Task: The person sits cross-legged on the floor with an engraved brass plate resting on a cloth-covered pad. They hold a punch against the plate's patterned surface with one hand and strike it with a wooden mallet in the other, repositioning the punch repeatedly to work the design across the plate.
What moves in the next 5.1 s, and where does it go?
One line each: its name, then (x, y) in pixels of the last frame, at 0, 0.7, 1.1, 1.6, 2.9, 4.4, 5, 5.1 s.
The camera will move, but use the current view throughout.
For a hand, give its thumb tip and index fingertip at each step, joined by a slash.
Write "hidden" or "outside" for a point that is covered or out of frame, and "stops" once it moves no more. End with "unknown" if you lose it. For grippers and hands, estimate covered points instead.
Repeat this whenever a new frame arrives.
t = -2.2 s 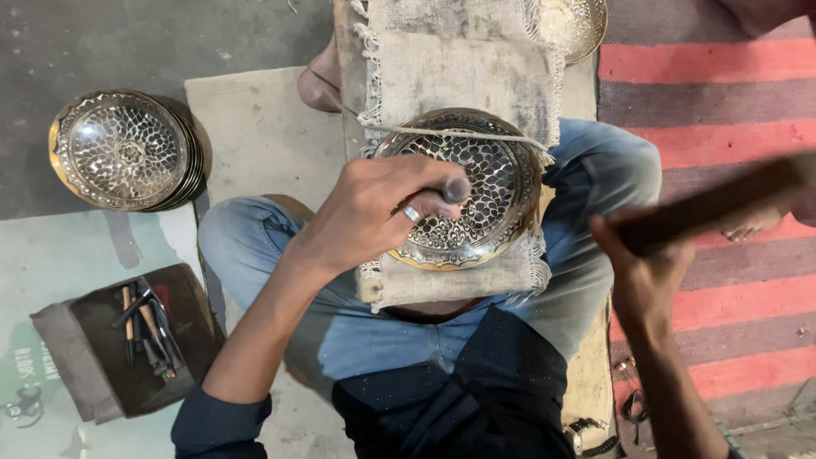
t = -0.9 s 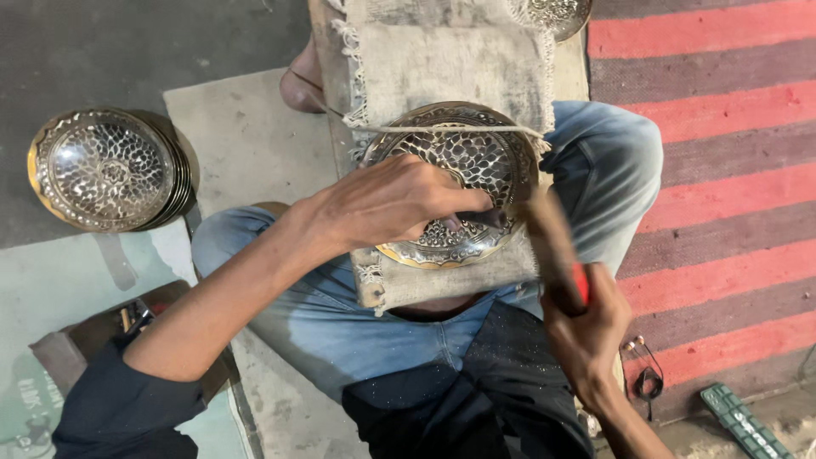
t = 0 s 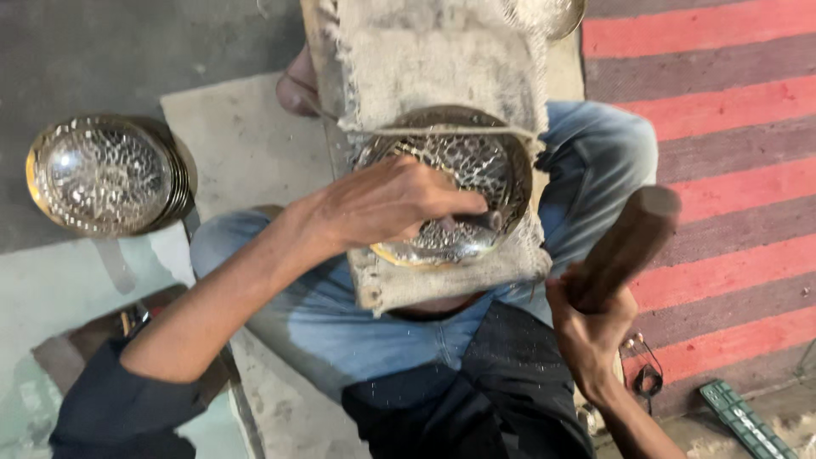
metal punch: (477, 219) (478, 218) (459, 194) (393, 213) (412, 208) (423, 203) (421, 189) (465, 193)
wooden mallet: (622, 250) (595, 263) (627, 218) (698, 121) (511, 136) (574, 131) (689, 150) (689, 223)
left hand: (432, 197)/(479, 206) (436, 207)/(486, 207) (425, 196)/(474, 181) (404, 217)/(400, 203) (396, 220)/(412, 195) (409, 216)/(427, 189) (423, 202)/(441, 165) (437, 207)/(483, 187)
right hand: (554, 281)/(564, 278) (556, 275)/(570, 266) (569, 266)/(594, 255) (646, 195)/(670, 161) (554, 165)/(535, 133) (579, 151)/(611, 121) (594, 203)/(622, 184) (598, 246)/(622, 225)

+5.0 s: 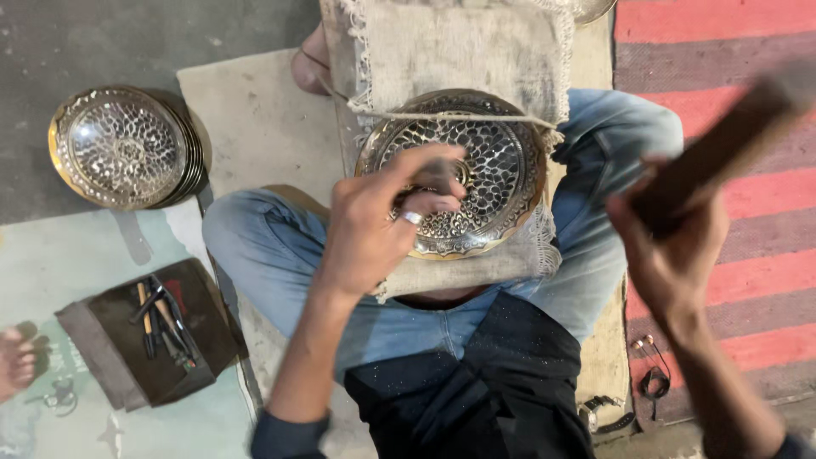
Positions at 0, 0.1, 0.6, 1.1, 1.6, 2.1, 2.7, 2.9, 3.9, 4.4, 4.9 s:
metal punch: (433, 176) (478, 182) (490, 225) (494, 227) (493, 221) (487, 219) (485, 221) (488, 220) (485, 224) (483, 227) (483, 192)
wooden mallet: (720, 147) (713, 225) (618, 270) (620, 278) (597, 266) (605, 268) (610, 270) (626, 259) (627, 273) (570, 264) (689, 241)
left hand: (435, 189)/(455, 152) (449, 195)/(497, 177) (440, 199)/(504, 213) (447, 201)/(503, 213) (441, 200)/(507, 210) (436, 197)/(493, 210) (440, 199)/(497, 210) (445, 196)/(502, 212) (441, 193)/(495, 212) (441, 191)/(496, 212) (438, 192)/(508, 182)
right hand: (613, 199)/(644, 180) (614, 243)/(642, 223) (558, 297)/(573, 291) (554, 292)/(578, 294) (561, 290)/(586, 291) (563, 285)/(590, 278) (562, 282)/(587, 281) (560, 279)/(583, 276) (553, 286)/(572, 280) (560, 284)/(582, 281) (585, 276)/(617, 266)

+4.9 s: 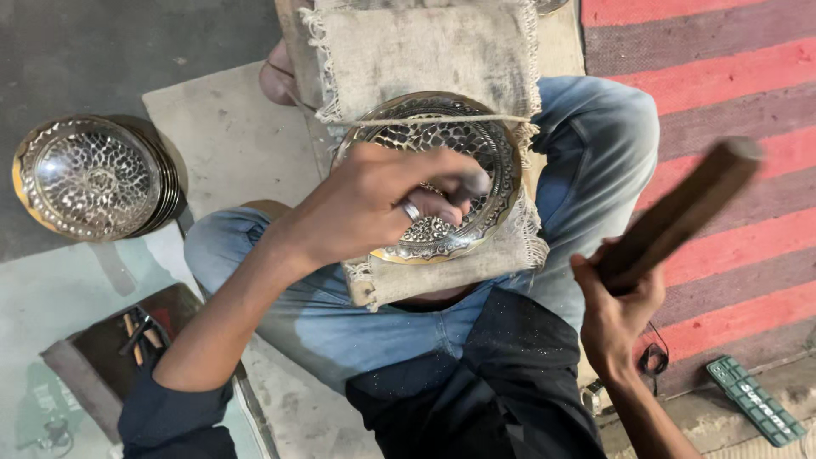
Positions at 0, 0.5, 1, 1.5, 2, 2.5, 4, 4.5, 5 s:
metal punch: (467, 189) (461, 216) (461, 218) (458, 216) (459, 219) (459, 220) (460, 221) (448, 159) (419, 189)
wooden mallet: (673, 217) (593, 254) (564, 260) (546, 250) (630, 268) (529, 248) (535, 260) (661, 234) (672, 197)
left hand: (422, 193)/(489, 177) (413, 203)/(471, 202) (410, 203)/(466, 201) (406, 196)/(462, 202) (399, 196)/(462, 205) (413, 191)/(460, 209) (413, 199)/(463, 209) (429, 174)/(465, 148) (386, 203)/(421, 182)
right hand: (577, 260)/(607, 248) (539, 285)/(568, 277) (534, 290)/(555, 271) (534, 284)/(557, 274) (534, 291)/(553, 282) (539, 285)/(563, 271) (533, 286)/(551, 267) (562, 272)/(594, 254) (580, 249)/(614, 213)

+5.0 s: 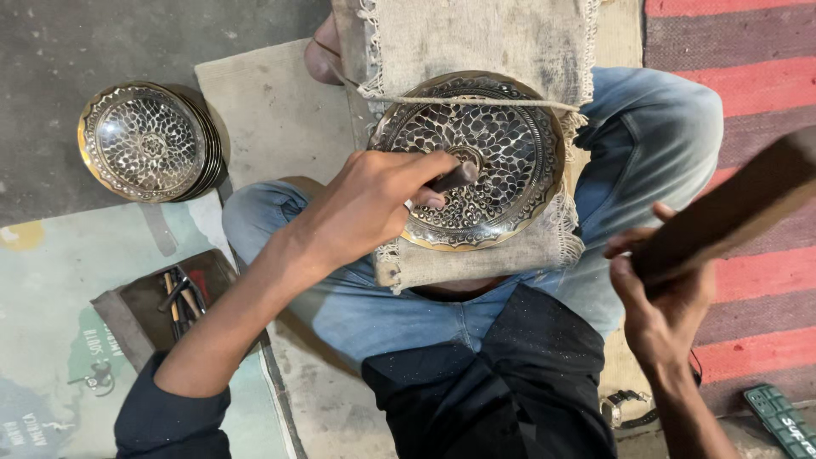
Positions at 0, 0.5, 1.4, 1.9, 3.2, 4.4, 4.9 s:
metal punch: (453, 179) (446, 185) (443, 189) (437, 189) (463, 206) (470, 197) (467, 197)
wooden mallet: (727, 208) (551, 200) (607, 193) (527, 206) (590, 226) (616, 248) (566, 271)
left hand: (417, 189)/(455, 171) (408, 194)/(442, 173) (395, 198)/(436, 175) (392, 196)/(433, 185) (418, 204)/(465, 196) (413, 188)/(472, 185) (408, 189)/(468, 187)
right hand: (616, 255)/(658, 220) (605, 235)/(614, 180) (581, 244)/(598, 206) (582, 243)/(593, 205) (559, 290)/(604, 260) (559, 295)/(606, 273) (544, 312)/(578, 277)

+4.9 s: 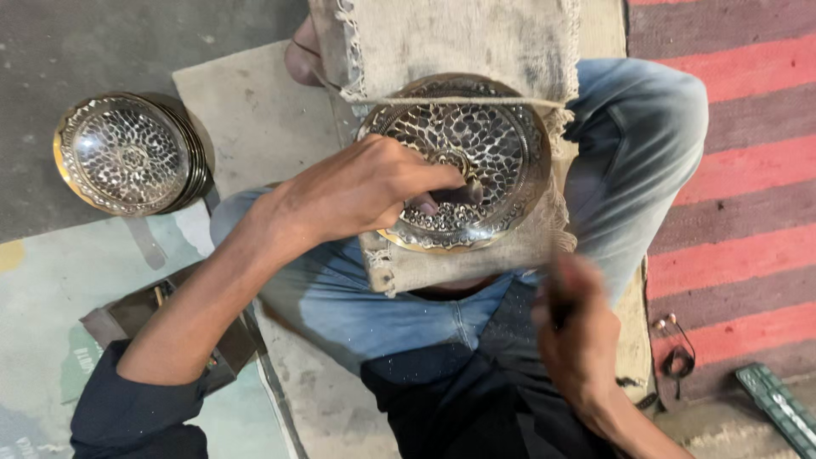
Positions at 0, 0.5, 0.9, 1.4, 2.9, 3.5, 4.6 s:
wooden mallet: (558, 261) (558, 251) (564, 250) (564, 263) (542, 227) (573, 242) (534, 229)
left hand: (398, 188)/(458, 183) (398, 182)/(457, 183) (396, 184)/(458, 181) (400, 179)/(462, 179) (415, 180)/(467, 186) (407, 176)/(469, 177) (410, 174)/(451, 185)
right hand: (539, 303)/(571, 266) (543, 289)/(577, 264) (540, 289)/(578, 261) (540, 292)/(570, 260) (564, 275)/(597, 257) (547, 284)/(578, 250) (557, 277)/(586, 253)

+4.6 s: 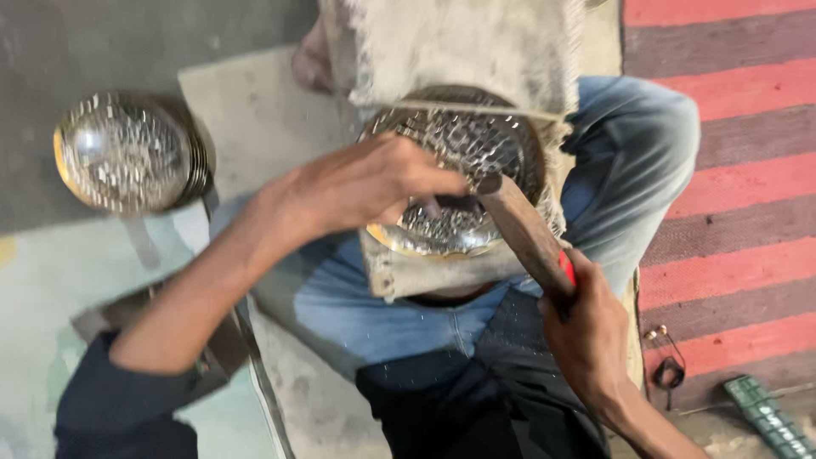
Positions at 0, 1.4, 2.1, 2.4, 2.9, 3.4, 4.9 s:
metal punch: (458, 203) (474, 195) (484, 203) (484, 203) (483, 202) (479, 204) (487, 203)
wooden mallet: (529, 240) (541, 232) (589, 261) (551, 244) (602, 254) (543, 259) (577, 262)
left hand: (409, 182)/(449, 194) (419, 183)/(482, 187) (425, 187)/(492, 190) (425, 179)/(489, 187) (426, 183)/(491, 188) stops
right hand: (552, 287)/(580, 264) (561, 291)/(584, 253) (559, 329)/(576, 290) (556, 314)/(583, 269) (542, 302)/(582, 270) (545, 302)/(585, 274) (556, 319)/(582, 278)

